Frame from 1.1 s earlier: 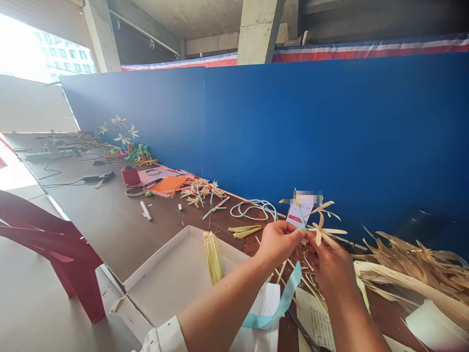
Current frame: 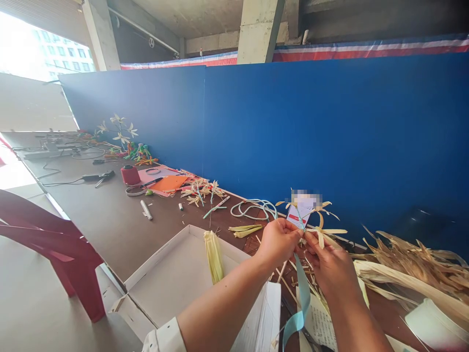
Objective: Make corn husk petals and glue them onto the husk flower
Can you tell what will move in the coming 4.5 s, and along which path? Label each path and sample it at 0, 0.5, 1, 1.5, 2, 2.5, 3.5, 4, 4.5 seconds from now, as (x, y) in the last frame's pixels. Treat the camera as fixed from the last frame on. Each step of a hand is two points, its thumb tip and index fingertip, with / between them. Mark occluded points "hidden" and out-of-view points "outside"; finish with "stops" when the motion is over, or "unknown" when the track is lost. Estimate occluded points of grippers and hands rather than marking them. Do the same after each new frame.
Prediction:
corn husk flower sprig with light blue ribbon: (304, 226) (304, 226) (307, 220) (305, 208) (310, 210) (306, 216) (309, 208) stops
left hand: (305, 230)/(300, 233) (303, 231)/(301, 233) (306, 226)/(304, 229) (303, 215)/(299, 218) (310, 216)/(309, 218) (303, 220)/(303, 223) (308, 215)/(306, 215) stops
right hand: (307, 232)/(305, 230) (304, 233)/(306, 233) (308, 228)/(309, 226) (307, 220)/(304, 216) (310, 221)/(321, 220) (302, 224)/(306, 222) (311, 218)/(312, 215) (309, 219)/(308, 215) (308, 220)/(308, 215)

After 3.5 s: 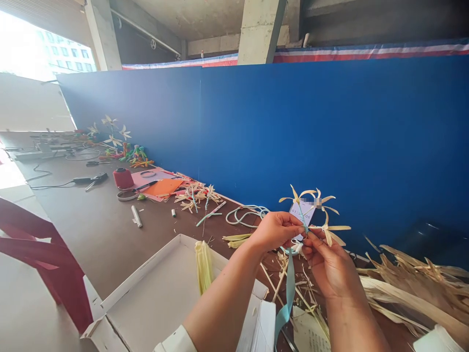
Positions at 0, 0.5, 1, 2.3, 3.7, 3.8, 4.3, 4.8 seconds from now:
right hand: (309, 234)/(311, 230) (306, 235)/(306, 229) (306, 235)/(306, 228) (306, 233)/(310, 229) (310, 239)/(308, 233) (310, 238)/(308, 232) (298, 234)/(306, 232) (303, 232)/(306, 230)

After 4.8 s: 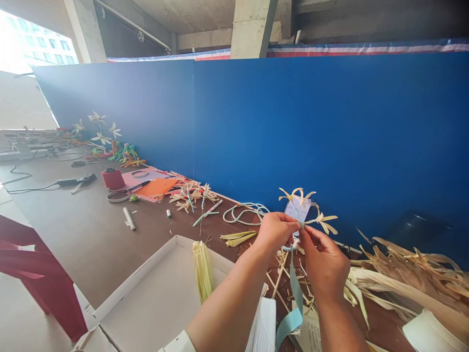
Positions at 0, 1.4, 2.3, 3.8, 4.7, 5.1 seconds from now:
corn husk flower sprig with light blue ribbon: (303, 219) (306, 220) (306, 218) (311, 215) (326, 222) (326, 222)
left hand: (301, 225)/(299, 227) (307, 231)/(305, 231) (307, 228)/(304, 228) (311, 226)/(307, 226) (319, 229)/(312, 233) (314, 227)/(309, 232)

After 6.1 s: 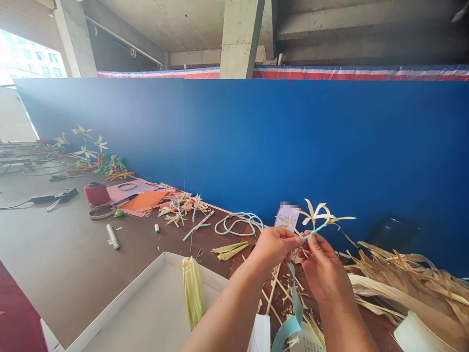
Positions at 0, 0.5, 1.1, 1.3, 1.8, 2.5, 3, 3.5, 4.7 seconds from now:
corn husk flower sprig with light blue ribbon: (311, 230) (312, 232) (313, 230) (311, 230) (309, 233) (296, 228) (305, 229) (310, 233) (288, 225)
left hand: (305, 238)/(300, 244) (313, 237)/(305, 246) (305, 238)/(302, 241) (305, 240)/(303, 243) (307, 244)/(300, 246) (291, 237)/(289, 244) (304, 238)/(295, 245) (308, 243)/(301, 248) (287, 227)/(286, 234)
right hand: (310, 235)/(307, 233) (313, 235)/(308, 231) (308, 235)/(305, 235) (308, 237)/(306, 238) (302, 238)/(298, 237) (293, 241)/(292, 236) (307, 234)/(307, 233) (310, 234)/(311, 236) (291, 239)/(291, 235)

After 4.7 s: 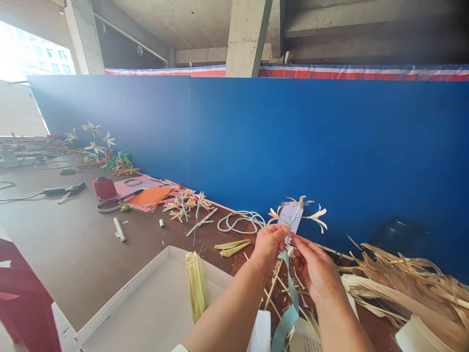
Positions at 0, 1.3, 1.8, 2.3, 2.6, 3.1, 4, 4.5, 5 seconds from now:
corn husk flower sprig with light blue ribbon: (292, 224) (299, 226) (299, 225) (299, 225) (300, 224) (302, 227) (297, 226) (284, 224) (254, 217)
left hand: (290, 226)/(289, 233) (297, 231)/(295, 236) (297, 230)/(296, 236) (297, 229)/(293, 236) (298, 231)/(295, 237) (300, 234)/(297, 239) (294, 233)/(291, 238) (284, 229)/(282, 235) (259, 221)/(259, 229)
right hand: (294, 238)/(294, 235) (293, 236)/(293, 237) (292, 236)/(292, 234) (293, 237)/(294, 234) (294, 236)/(295, 231) (298, 235)/(299, 234) (290, 237)/(291, 231) (285, 241)/(288, 232) (284, 242)/(286, 237)

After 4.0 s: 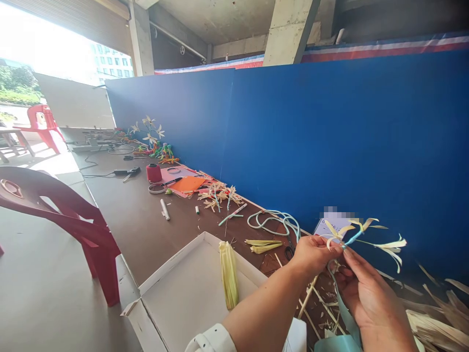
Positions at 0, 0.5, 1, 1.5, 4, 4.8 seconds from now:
corn husk flower sprig with light blue ribbon: (352, 239) (332, 233) (293, 219) (268, 208) (248, 215) (265, 225)
left hand: (348, 246)/(340, 251) (334, 239)/(327, 244) (298, 224)/(296, 232) (270, 211)/(269, 215) (248, 214)/(244, 214) (264, 224)/(265, 220)
right hand: (341, 249)/(340, 243) (332, 252)/(334, 243) (331, 254)/(332, 248) (336, 253)/(336, 247) unknown

